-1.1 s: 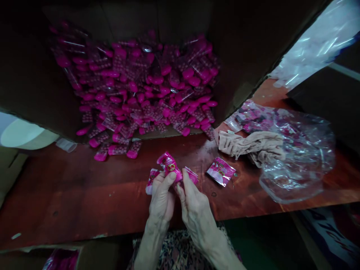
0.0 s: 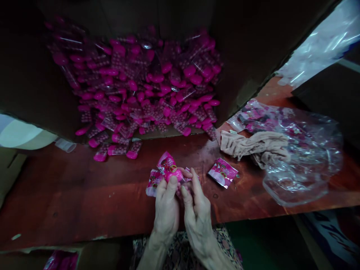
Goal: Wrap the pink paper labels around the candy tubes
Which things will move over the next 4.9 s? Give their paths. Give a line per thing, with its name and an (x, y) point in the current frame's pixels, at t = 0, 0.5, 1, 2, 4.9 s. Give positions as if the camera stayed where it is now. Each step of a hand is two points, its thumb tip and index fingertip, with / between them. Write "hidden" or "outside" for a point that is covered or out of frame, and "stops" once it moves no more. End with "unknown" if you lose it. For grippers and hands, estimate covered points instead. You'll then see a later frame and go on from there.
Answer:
beige cloth: (255, 147) (255, 147) (255, 147) (255, 147) (243, 149)
clear candy tube with pink cap: (178, 182) (176, 184) (169, 183) (178, 181) hidden
pink printed label sleeve: (168, 165) (166, 164) (160, 165) (172, 164) hidden
left hand: (174, 174)/(180, 173) (164, 174)/(177, 169) (162, 179)/(171, 172) (172, 174)/(174, 176) (237, 156)/(236, 160)
right hand: (186, 188)/(190, 167) (186, 189)/(191, 168) (179, 188)/(173, 172) (184, 187)/(183, 168) (238, 151)/(235, 156)

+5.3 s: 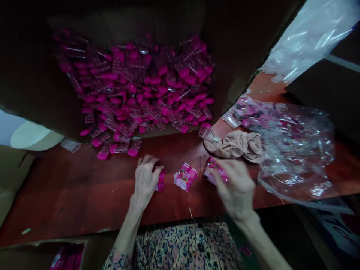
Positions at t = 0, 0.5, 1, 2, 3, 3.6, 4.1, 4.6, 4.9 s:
clear candy tube with pink cap: (204, 130) (204, 130) (204, 130) (204, 130) (200, 130) (168, 175) (174, 173) (174, 172) (177, 170)
pink printed label sleeve: (186, 176) (186, 174) (186, 179) (170, 177) (152, 164) (153, 158) (160, 154) (163, 151) (168, 150)
left hand: (161, 165)/(163, 161) (176, 171)/(178, 171) (176, 182)/(179, 181) (166, 168)/(165, 168) (143, 157)/(145, 158) (145, 150)/(153, 155) (166, 156)/(162, 152) (168, 156)/(166, 154) (172, 158)/(173, 154)
right hand: (212, 168)/(211, 159) (188, 178)/(184, 175) (193, 183)/(182, 180) (173, 181)/(176, 184) (199, 132)/(203, 134) (170, 184)/(171, 178) (178, 181)/(178, 174) (180, 182)/(178, 168) (183, 181)/(181, 167)

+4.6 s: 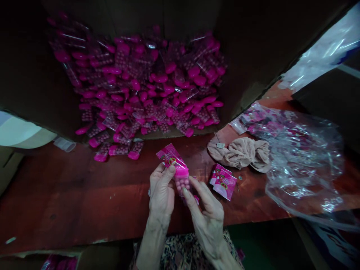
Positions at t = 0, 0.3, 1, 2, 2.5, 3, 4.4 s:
clear candy tube with pink cap: (182, 182) (186, 181) (190, 182) (187, 181) (189, 184) (181, 184) hidden
pink printed label sleeve: (171, 159) (176, 158) (183, 165) (177, 161) (182, 167) (170, 168) hidden
left hand: (176, 164)/(173, 161) (181, 168)/(180, 161) (190, 175)/(187, 166) (181, 167)/(190, 166) (185, 177)/(192, 173) (176, 172)/(185, 171) unknown
right hand: (187, 192)/(186, 177) (190, 192)/(189, 176) (196, 196)/(196, 180) (195, 187)/(186, 194) (196, 189)/(186, 192) (188, 186)/(179, 193) (227, 156)/(227, 151)

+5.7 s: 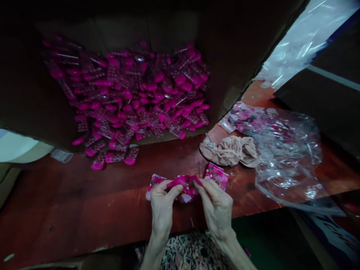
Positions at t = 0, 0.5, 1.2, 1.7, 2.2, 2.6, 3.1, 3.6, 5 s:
pink printed label sleeve: (178, 185) (179, 184) (178, 183) (153, 178) (147, 180) (150, 184) (146, 184) (145, 178) (153, 172)
clear candy tube with pink cap: hidden hidden hidden hidden hidden hidden (173, 152) (173, 155) (175, 187)
pink printed label sleeve: (191, 185) (194, 184) (186, 187) (180, 189) (180, 189) (180, 189) (180, 189) (180, 189) hidden
left hand: (180, 183)/(179, 182) (178, 181)/(183, 180) (176, 173)/(174, 173) (150, 169)/(146, 171) (144, 172)/(140, 173) (146, 176)/(144, 175) (142, 177)/(140, 177) (143, 171)/(140, 172) (156, 167)/(156, 166)
right hand: (198, 184)/(192, 181) (198, 182)/(197, 182) (188, 177)/(184, 182) (175, 144)/(177, 134) (185, 114)/(194, 110) (168, 140)/(179, 131) (174, 152)/(178, 139) (173, 150)/(169, 140) (176, 180)/(172, 171)

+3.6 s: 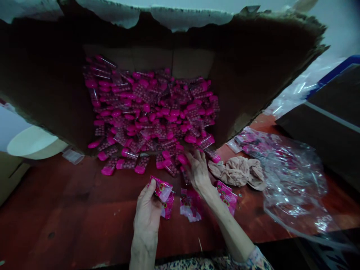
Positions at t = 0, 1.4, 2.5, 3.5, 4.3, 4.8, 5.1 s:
pink printed label sleeve: (161, 188) (173, 183) (185, 179) (186, 179) (186, 179) (185, 185) (182, 183)
clear candy tube with pink cap: (184, 169) (188, 201) (194, 200) (194, 200) (195, 196) (194, 203) (192, 200)
left hand: (155, 182)/(153, 181) (173, 178)/(171, 178) (191, 185)/(190, 185) (189, 188)/(191, 190) (190, 187)/(192, 190) (194, 196)/(193, 194) (190, 193)/(189, 197)
right hand: (185, 163)/(181, 153) (191, 194)/(183, 185) (199, 194)/(201, 179) (197, 193)/(195, 177) (193, 197)/(201, 178) (194, 200)/(199, 177) (192, 205)/(194, 177)

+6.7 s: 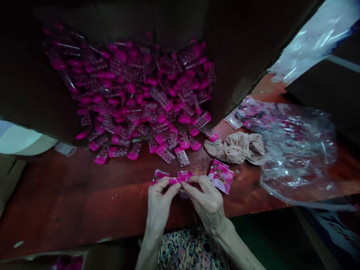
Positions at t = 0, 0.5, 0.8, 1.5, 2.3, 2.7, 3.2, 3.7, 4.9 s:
pink printed label sleeve: (179, 183) (178, 187) (168, 182) (155, 175) (161, 169) (164, 160) (166, 161) (169, 163) (166, 178)
clear candy tube with pink cap: (182, 156) (182, 156) (182, 156) (179, 156) (176, 181) (179, 179) (180, 178) (183, 180) (182, 204)
left hand: (179, 183)/(179, 181) (178, 180)/(174, 180) (167, 175)/(163, 175) (146, 168)/(146, 169) (156, 162)/(157, 164) (168, 164)/(164, 162) (171, 166)/(170, 164) (176, 172)/(171, 164) (176, 191)/(185, 189)
right hand: (187, 185)/(180, 180) (182, 186)/(183, 199) (174, 185)/(171, 183) (180, 161)/(182, 154) (173, 189)/(176, 179) (178, 184)/(179, 175) (178, 185)/(178, 174) (178, 187)/(179, 172) (175, 212)/(177, 195)

